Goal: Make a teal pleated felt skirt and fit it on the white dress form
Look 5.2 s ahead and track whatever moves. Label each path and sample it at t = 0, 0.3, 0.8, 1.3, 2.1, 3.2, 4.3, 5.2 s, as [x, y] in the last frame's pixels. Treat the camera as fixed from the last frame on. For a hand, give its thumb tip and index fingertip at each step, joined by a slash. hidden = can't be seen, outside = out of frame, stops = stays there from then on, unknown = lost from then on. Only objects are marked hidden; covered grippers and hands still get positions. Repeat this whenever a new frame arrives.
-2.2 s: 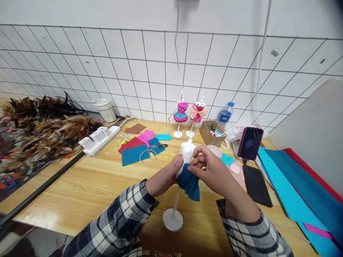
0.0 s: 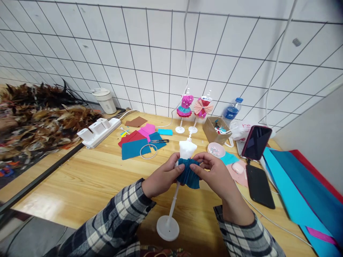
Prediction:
white dress form: [186, 151] [188, 154] [188, 153] [189, 156] [182, 154] [178, 159] [176, 166] [173, 166]
teal pleated felt skirt: [189, 173] [189, 178] [189, 178] [189, 179] [184, 177] [181, 182] [181, 189] [181, 181]
left hand: [188, 164]/[188, 159] [190, 167]/[191, 161] [188, 164]/[192, 159] [189, 168]/[196, 160] [181, 164]/[188, 157] [179, 173]/[186, 166] [184, 181]/[188, 168] [177, 183]/[175, 157]
right hand: [190, 166]/[192, 163] [188, 168]/[190, 167] [193, 169]/[196, 163] [189, 169]/[193, 165] [193, 171]/[197, 169] [186, 172]/[189, 166] [188, 173]/[189, 172] [183, 179]/[184, 171]

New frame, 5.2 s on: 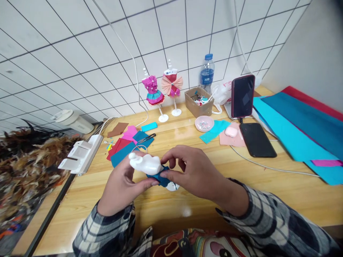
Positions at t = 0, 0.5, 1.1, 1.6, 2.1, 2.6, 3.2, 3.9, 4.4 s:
white dress form: [149, 166] [140, 174] [132, 194] [128, 198] [122, 221] [132, 176] [136, 163] [145, 155] [145, 156]
teal pleated felt skirt: [162, 178] [159, 182] [154, 188] [150, 189] [145, 198] [156, 171] [156, 173] [166, 169] [165, 170]
left hand: [158, 182]/[149, 155] [153, 181]/[152, 164] [155, 213]/[147, 181] [159, 208]/[153, 174] [161, 221]/[152, 177] [158, 180]/[150, 155] [156, 182]/[155, 161] [165, 164]/[162, 155] [162, 168]/[163, 156]
right hand: [162, 175]/[161, 166] [159, 182]/[160, 179] [155, 186]/[155, 178] [154, 189]/[153, 191] [150, 202]/[149, 200] [155, 175]/[153, 171] [152, 166]/[153, 161] [161, 157]/[163, 160] [165, 161]/[162, 162]

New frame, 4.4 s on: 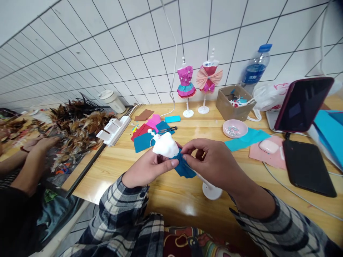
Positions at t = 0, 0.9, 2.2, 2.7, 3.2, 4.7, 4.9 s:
white dress form: [167, 146] [169, 144] [141, 152] [151, 180] [162, 227] [153, 169] [152, 167]
teal pleated felt skirt: [184, 166] [187, 165] [173, 145] [174, 157] [179, 179] [176, 160] [176, 165]
left hand: [182, 163]/[184, 151] [186, 157]/[178, 155] [163, 151]/[156, 141] [169, 173]/[167, 161] [165, 192]/[177, 195] [170, 168]/[167, 158] [170, 169]/[167, 159]
right hand: [185, 157]/[181, 157] [187, 152]/[185, 155] [180, 165]/[179, 154] [185, 164]/[182, 165] [182, 156]/[187, 162] [176, 168]/[175, 162] [174, 168]/[174, 160]

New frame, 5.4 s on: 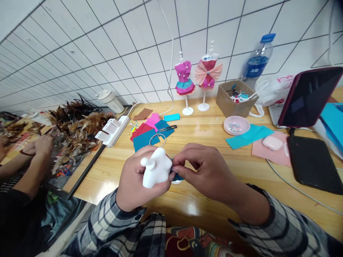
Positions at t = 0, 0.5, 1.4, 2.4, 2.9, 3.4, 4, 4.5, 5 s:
white dress form: [159, 168] [160, 154] [177, 143] [216, 119] [234, 139] [247, 135] [218, 128] [201, 124] [197, 129]
teal pleated felt skirt: [177, 174] [180, 161] [195, 159] [213, 151] [210, 162] [217, 164] [206, 158] [195, 149] [202, 152]
left hand: [171, 172]/[168, 167] [181, 163]/[175, 155] [196, 155]/[182, 150] [195, 132]/[189, 126] [192, 150]/[196, 156] [183, 141]/[185, 144] [201, 146]/[198, 145] [185, 135]/[185, 134] [196, 145]/[193, 136]
right hand: [174, 168]/[171, 170] [180, 159]/[177, 159] [188, 149]/[190, 149] [216, 141]/[208, 118] [222, 160]/[218, 136] [235, 159]/[225, 132] [211, 153]/[209, 128] [197, 141]/[197, 123] [195, 146]/[197, 128]

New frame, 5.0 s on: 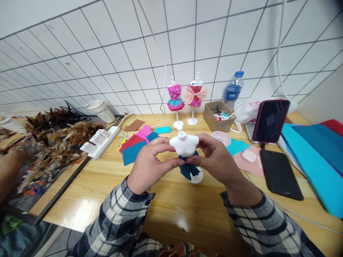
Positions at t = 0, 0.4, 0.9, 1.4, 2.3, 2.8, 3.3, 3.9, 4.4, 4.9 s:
white dress form: [185, 146] [181, 148] [188, 139] [185, 148] [158, 148] [140, 149] [143, 152] [150, 157] [146, 160] [150, 171]
teal pleated felt skirt: [189, 167] [182, 170] [183, 159] [193, 176] [169, 153] [169, 160] [172, 159] [175, 161] [172, 157] [173, 161]
left hand: [184, 160]/[182, 152] [182, 163]/[174, 139] [173, 148]/[173, 134] [192, 167]/[183, 153] unknown
right hand: [183, 161]/[186, 145] [179, 162]/[183, 150] [182, 154]/[189, 143] [187, 165]/[189, 155] [177, 164]/[180, 163] [175, 163]/[176, 165] [180, 159]/[179, 161] [182, 161]/[181, 165] [181, 167]/[178, 170] [180, 164]/[176, 167]

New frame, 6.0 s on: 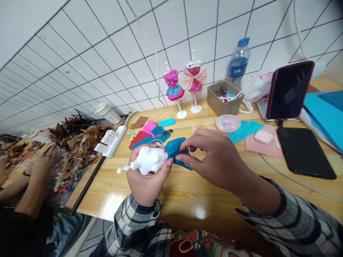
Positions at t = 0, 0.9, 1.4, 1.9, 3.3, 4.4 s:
white dress form: [151, 160] [137, 155] [147, 158] [149, 162] [135, 165] [127, 161]
teal pleated felt skirt: [177, 151] [170, 152] [173, 155] [175, 158] [168, 157] [160, 149]
left hand: [172, 157]/[154, 149] [158, 153]/[147, 147] [170, 157]/[150, 147] [174, 165]/[151, 151] [154, 157]/[140, 153] [153, 154]/[130, 148]
right hand: [180, 154]/[183, 153] [180, 149]/[180, 148] [178, 152]/[176, 152] [179, 154]/[178, 154] [180, 152]/[175, 140] [170, 157]/[172, 152]

